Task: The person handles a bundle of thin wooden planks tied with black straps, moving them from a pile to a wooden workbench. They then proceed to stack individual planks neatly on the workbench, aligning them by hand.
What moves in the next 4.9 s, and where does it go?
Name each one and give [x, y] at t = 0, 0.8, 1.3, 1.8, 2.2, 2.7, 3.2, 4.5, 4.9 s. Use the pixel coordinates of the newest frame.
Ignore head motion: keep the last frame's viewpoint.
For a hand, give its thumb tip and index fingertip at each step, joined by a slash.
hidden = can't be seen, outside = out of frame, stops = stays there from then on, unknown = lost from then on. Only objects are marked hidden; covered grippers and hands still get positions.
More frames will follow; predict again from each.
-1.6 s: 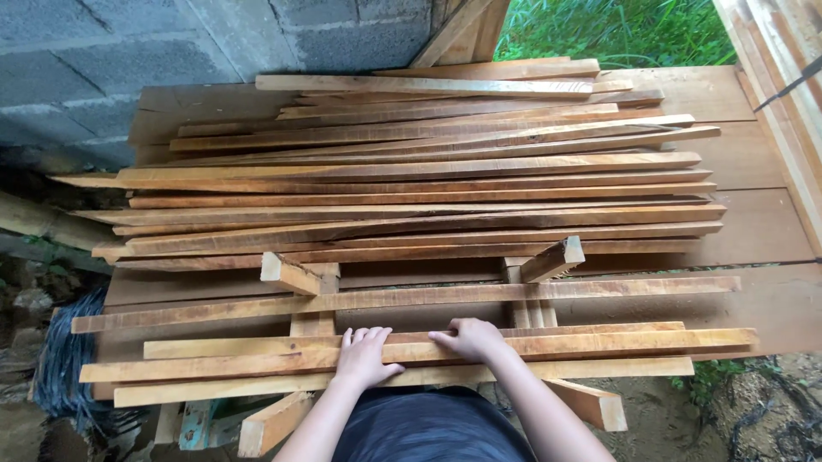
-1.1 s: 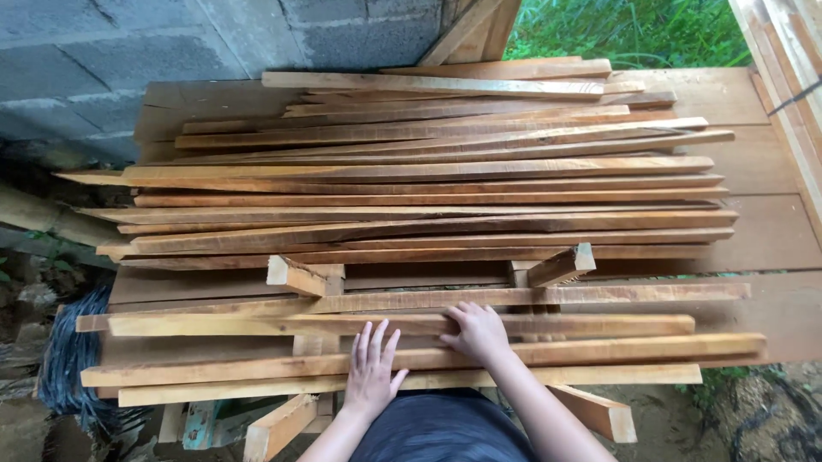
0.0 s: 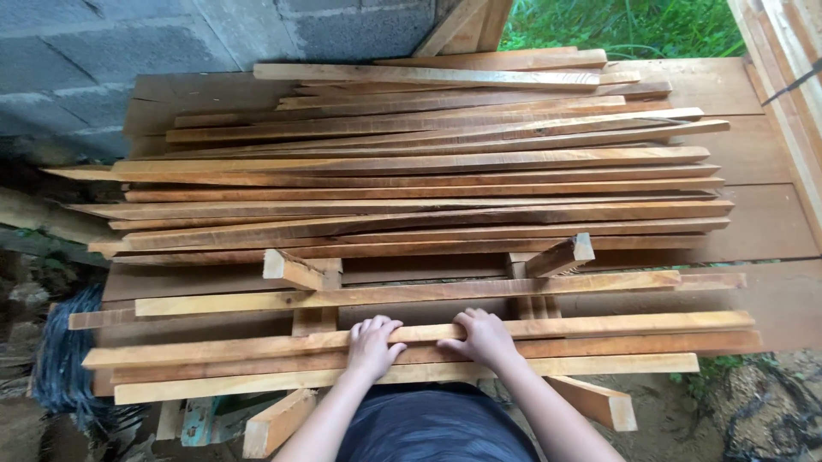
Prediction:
reddish wooden plank: [434, 352] [434, 352] [434, 352] [434, 352] [434, 352] [442, 350] [414, 324] [435, 314] [435, 314]
light orange wooden plank: [421, 334] [424, 337] [421, 341] [422, 337] [430, 336] [430, 333] [430, 333] [430, 352] [434, 362]
left hand: [406, 344]/[399, 324] [416, 376]/[391, 325] [404, 390]/[392, 345] [396, 393]/[389, 356] [395, 386]/[390, 358] [397, 383]/[389, 355] [392, 395]/[391, 362] [392, 386]/[383, 347] [389, 388]/[374, 345]
right hand: [439, 341]/[458, 326] [443, 345]/[460, 326] [442, 346]/[464, 334] [444, 344]/[452, 322] [412, 341]/[427, 328] [415, 359]/[427, 332] [427, 329]/[429, 312] [418, 357]/[422, 339] [416, 364]/[438, 352]

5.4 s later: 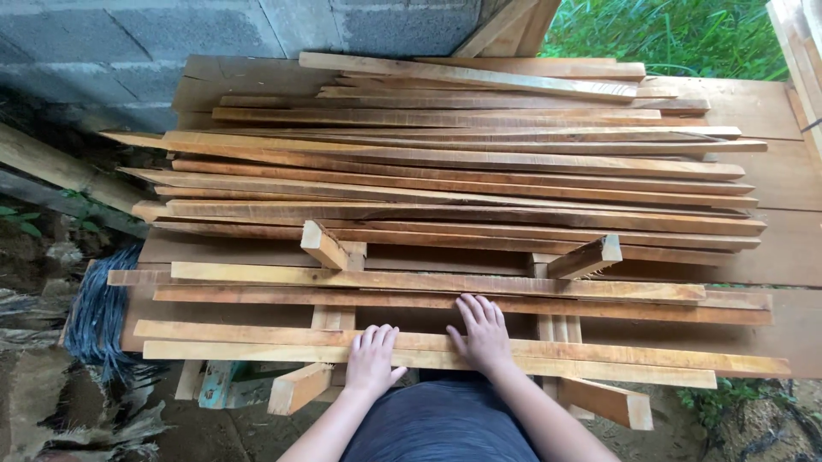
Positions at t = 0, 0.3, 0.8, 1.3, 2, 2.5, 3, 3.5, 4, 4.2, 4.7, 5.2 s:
pale wooden plank: [426, 361] [426, 361] [426, 361] [426, 361] [426, 361] [427, 361] [449, 356] stops
reddish wooden plank: [457, 303] [461, 302] [456, 328] [456, 322] [454, 327] [454, 328] [473, 327] [462, 331] [456, 327] [453, 319] [452, 328] [450, 327]
left hand: [404, 368]/[393, 326] [404, 369]/[394, 326] [401, 369]/[400, 344] [403, 370]/[400, 346] [402, 370]/[400, 345] [411, 371]/[406, 368] [443, 366]/[447, 349] [423, 373]/[407, 312] [419, 371]/[412, 335] [416, 372]/[411, 341] stops
right hand: [449, 328]/[458, 299] [441, 325]/[461, 294] [433, 329]/[447, 320] [433, 334]/[450, 321] [421, 336]/[439, 315] [420, 353]/[442, 335] [449, 345]/[469, 330] [434, 354]/[460, 334] [418, 329]/[441, 328] [416, 324]/[433, 315] [418, 329]/[438, 327] [420, 341]/[442, 328]

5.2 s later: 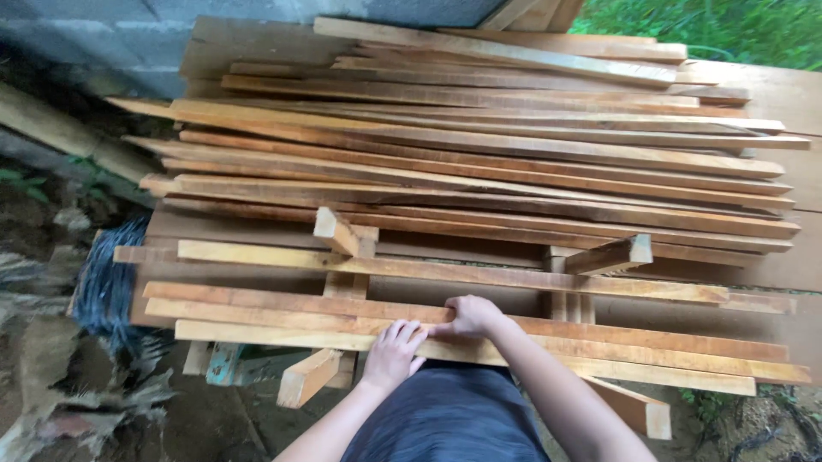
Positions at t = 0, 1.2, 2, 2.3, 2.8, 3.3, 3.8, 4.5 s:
short yellow wooden plank: [450, 272] [450, 272] [440, 297] stops
long brown wooden plank: [452, 277] [452, 277] [452, 277] [452, 277] [452, 277] [452, 277] [453, 272] [456, 314]
left hand: [422, 363]/[424, 334] [423, 361]/[420, 330] [423, 361]/[419, 330] [424, 360]/[420, 329] [424, 361]/[420, 330] [425, 361]/[420, 329] [431, 361]/[423, 328] [413, 322]/[408, 288]
right hand: [431, 331]/[454, 319] [429, 340]/[454, 321] [448, 307]/[451, 289] [452, 305]/[460, 288] [451, 298]/[469, 294] [454, 305]/[462, 288] [454, 301]/[462, 293] [471, 331]/[465, 311]

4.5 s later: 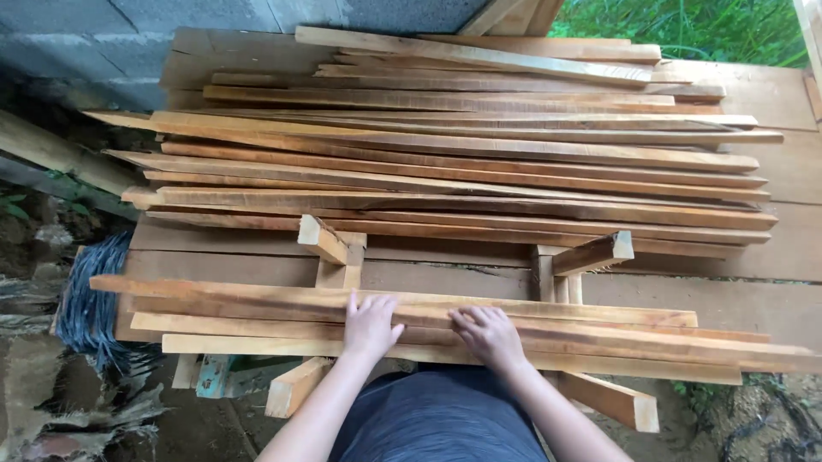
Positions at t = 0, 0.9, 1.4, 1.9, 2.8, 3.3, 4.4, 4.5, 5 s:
short yellow wooden plank: [430, 304] [436, 302] [436, 301] [429, 297] [429, 286] [432, 302] stops
long brown wooden plank: [443, 317] [442, 349] [440, 348] [443, 347] [444, 347] [445, 349] [439, 353] stops
left hand: [402, 326]/[395, 293] [431, 348]/[417, 319] [432, 349]/[418, 320] [430, 352]/[419, 327] [430, 354]/[419, 327] [429, 353]/[419, 326] [399, 364]/[398, 334] [397, 363]/[398, 338] [398, 365]/[398, 343]
right hand: [460, 333]/[453, 313] [430, 301]/[456, 307] [430, 308]/[459, 306] [429, 306]/[446, 293] [422, 299]/[437, 286] [423, 307]/[440, 301] [475, 376]/[483, 335] [482, 370]/[482, 342] [482, 373]/[484, 347]

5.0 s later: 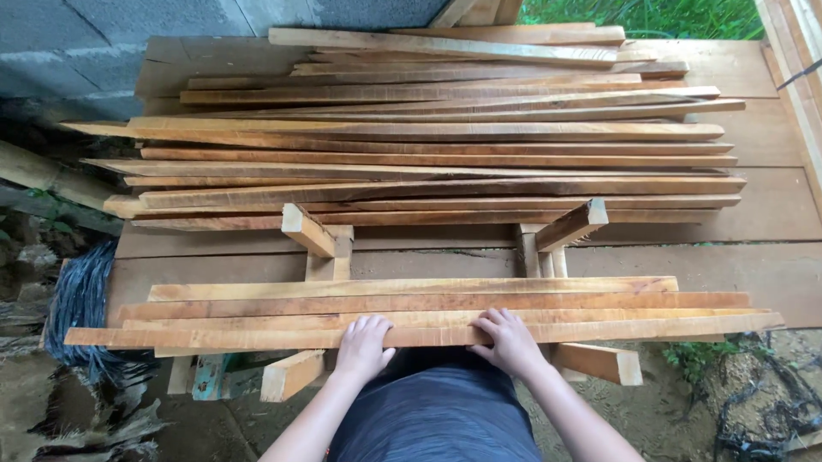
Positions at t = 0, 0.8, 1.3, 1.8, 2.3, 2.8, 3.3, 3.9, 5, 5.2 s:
pointed wooden plank: [401, 148] [401, 148] [401, 148] [401, 148] [401, 148] [401, 148] [401, 148] [401, 148] [397, 156] [418, 146]
thick tan wooden plank: [426, 131] [426, 131] [426, 131] [426, 131] [426, 131] [426, 131] [426, 131] [426, 129] [455, 106] [455, 106]
left hand: [392, 351]/[390, 329] [412, 345]/[402, 322] [407, 355]/[405, 324] [408, 354]/[405, 328] [426, 353]/[425, 329] [425, 352]/[423, 329] [446, 335]/[428, 317] [393, 141]/[379, 115] [397, 163]/[391, 144] [399, 159]/[394, 135]
right hand: [474, 350]/[474, 325] [466, 339]/[473, 318] [470, 350]/[477, 321] [474, 352]/[479, 327] [425, 293]/[453, 282] [421, 306]/[452, 298] [424, 296]/[456, 286] [462, 139]/[472, 112] [450, 166]/[461, 142] [461, 155]/[471, 136]

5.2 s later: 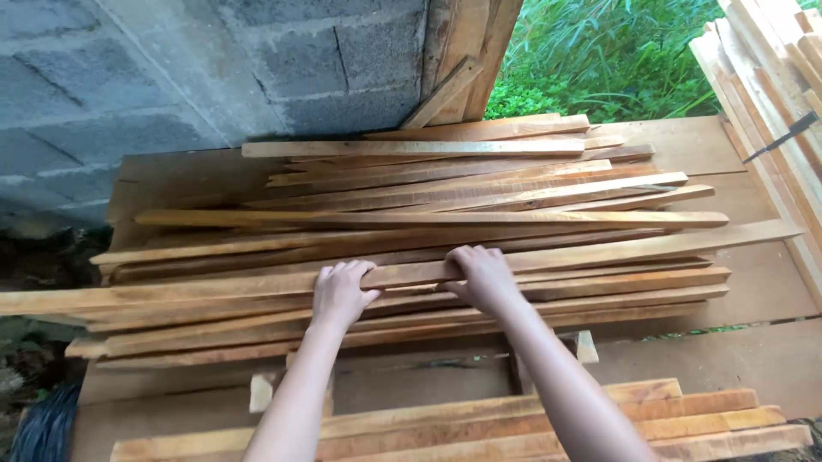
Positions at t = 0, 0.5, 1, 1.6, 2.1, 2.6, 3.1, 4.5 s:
pointed wooden plank: [398, 276] [415, 424] [395, 456] outside outside outside [407, 407] [407, 392]
left hand: [380, 293]/[373, 267] [417, 444]/[405, 402] outside/[402, 438] outside/[401, 448] outside/[402, 447] outside/[404, 448] [401, 407]/[395, 384] [383, 286]/[368, 263]
right hand: [443, 288]/[453, 266] [470, 439]/[477, 399] outside/[456, 437] outside/[457, 448] outside/[456, 448] outside/[455, 442] [425, 400]/[434, 384] [452, 281]/[461, 257]

